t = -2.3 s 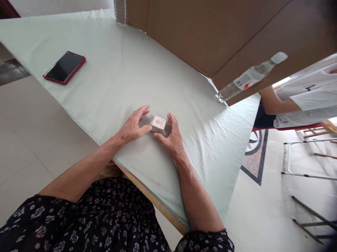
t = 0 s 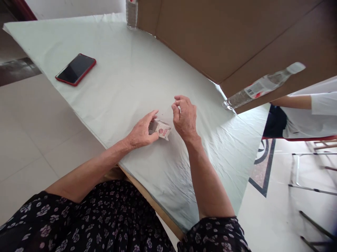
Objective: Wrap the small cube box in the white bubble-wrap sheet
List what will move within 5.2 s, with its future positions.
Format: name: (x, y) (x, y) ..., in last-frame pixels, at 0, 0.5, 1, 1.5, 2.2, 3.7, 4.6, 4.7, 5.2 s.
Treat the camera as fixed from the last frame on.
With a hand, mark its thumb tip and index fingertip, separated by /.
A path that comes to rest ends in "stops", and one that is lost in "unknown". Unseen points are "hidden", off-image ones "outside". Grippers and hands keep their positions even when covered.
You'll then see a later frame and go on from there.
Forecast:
small cream cube box with red logo: (162, 130) (163, 128) hidden hidden (163, 135) (163, 135) (164, 136) (164, 135) (201, 134)
left hand: (157, 134)/(159, 111) (160, 135)/(164, 121) (158, 135)/(160, 127) (161, 137)/(161, 126) (151, 124)/(151, 125) (152, 133)/(155, 130) (155, 155)/(159, 134) (154, 155)/(159, 133) (152, 150)/(156, 128)
right hand: (174, 104)/(171, 106) (178, 94)/(175, 98) (171, 126)/(169, 126) (171, 130)/(170, 135) (179, 127)/(178, 132) (186, 128)/(186, 123) (161, 143)/(161, 125) (164, 139)/(164, 126) (198, 129)/(206, 120)

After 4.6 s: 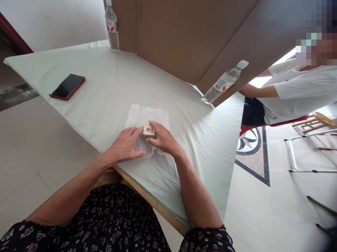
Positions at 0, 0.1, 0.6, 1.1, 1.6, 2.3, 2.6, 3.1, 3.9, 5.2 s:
small cream cube box with red logo: (149, 132) (149, 131) (182, 127) (183, 126) (183, 124) (144, 126) stops
left hand: (144, 150)/(145, 131) (143, 151)/(145, 130) (141, 147)/(143, 127) (140, 144)/(140, 125) (141, 138)/(142, 126) (141, 140)/(142, 121) (141, 140)/(141, 121) (141, 139)/(142, 121) (134, 142)/(138, 143) (147, 126)/(142, 128)
right hand: (147, 138)/(146, 123) (150, 135)/(148, 124) (179, 123)/(184, 114) (154, 149)/(153, 129) (173, 129)/(177, 117) (149, 134)/(146, 122) (152, 134)/(150, 123) (151, 133)/(150, 121) (152, 131)/(152, 122) (154, 126)/(156, 129)

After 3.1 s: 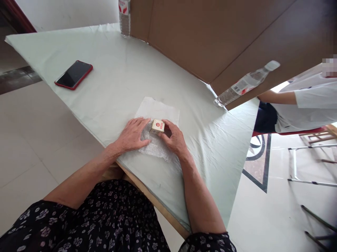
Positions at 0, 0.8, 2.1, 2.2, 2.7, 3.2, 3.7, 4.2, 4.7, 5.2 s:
left hand: (148, 139)/(151, 120) (142, 142)/(146, 143) (158, 127)/(152, 128) (157, 127)/(152, 128) (155, 127)/(153, 127) (154, 127)/(153, 127) (154, 127)/(153, 126) (144, 128)/(144, 116) (135, 126)/(138, 121) (138, 125)/(131, 119)
right hand: (159, 134)/(159, 120) (162, 132)/(161, 121) (165, 127)/(167, 130) (165, 128)/(167, 130) (166, 131)/(169, 133) (164, 129)/(166, 132) (170, 126)/(169, 125) (157, 133)/(153, 133) (156, 134)/(150, 130) (158, 134)/(150, 129)

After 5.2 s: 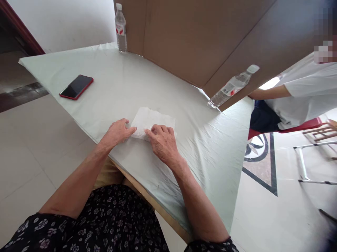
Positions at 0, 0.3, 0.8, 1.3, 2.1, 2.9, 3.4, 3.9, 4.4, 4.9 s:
white bubble-wrap sheet: (152, 125) (152, 123) (155, 123) (159, 128) (161, 129) (160, 129) (160, 128) (158, 126) (152, 124) (154, 126)
left hand: (135, 128)/(129, 123) (136, 128)/(128, 132) (142, 129)/(138, 131) (148, 130)/(149, 131) (152, 134)/(153, 135) (152, 136)/(154, 136) (152, 136)/(153, 135) (152, 136)/(155, 137) (152, 137)/(153, 127) (152, 136)/(157, 129)
right hand: (154, 136)/(146, 132) (153, 136)/(146, 133) (152, 136)/(146, 130) (153, 140)/(152, 139) (170, 129)/(168, 128) (170, 137)/(179, 133) (163, 134)/(174, 125) (156, 129)/(167, 122) (156, 140)/(154, 123) (160, 126)/(162, 117)

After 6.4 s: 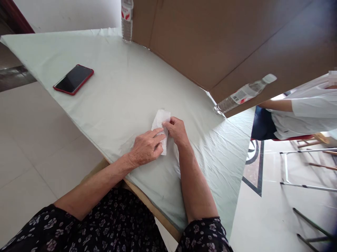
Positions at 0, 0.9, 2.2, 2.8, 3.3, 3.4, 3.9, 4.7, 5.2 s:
white bubble-wrap sheet: (161, 130) (162, 133) (159, 142) (159, 138) (158, 138) (158, 138) (159, 137) (158, 141) (158, 142)
left hand: (158, 143)/(165, 138) (157, 141)/(158, 131) (156, 136)/(150, 141) (157, 145)/(158, 123) (157, 145)/(159, 124) (157, 145)/(159, 123) (159, 142)/(157, 121) (159, 139)/(158, 121) (158, 135)/(160, 125)
right hand: (164, 123)/(167, 126) (164, 120)/(163, 122) (160, 145)/(164, 128) (161, 142)/(161, 134) (163, 141)/(161, 134) (162, 141)/(158, 136) (161, 140)/(167, 126) (163, 125)/(163, 122) (162, 138)/(158, 141)

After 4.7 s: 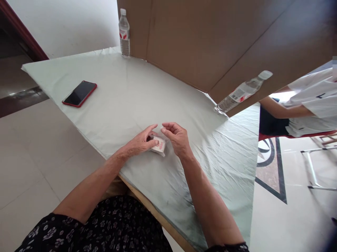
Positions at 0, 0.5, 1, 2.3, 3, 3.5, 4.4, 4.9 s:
white bubble-wrap sheet: (158, 145) (158, 146) (158, 145) (159, 140) (159, 141) (160, 140) (161, 137) (165, 134)
left hand: (159, 142)/(157, 125) (158, 139)/(159, 129) (155, 139)/(158, 128) (152, 145)/(156, 124) (158, 142)/(155, 125) (157, 143)/(156, 124) (156, 141)/(159, 128) (159, 144)/(155, 133)
right hand: (161, 128)/(161, 126) (161, 141)/(157, 145) (161, 148)/(168, 128) (158, 147)/(165, 129) (162, 138)/(161, 137) (166, 128)/(161, 131) (174, 112)/(175, 117) (174, 134)/(171, 137)

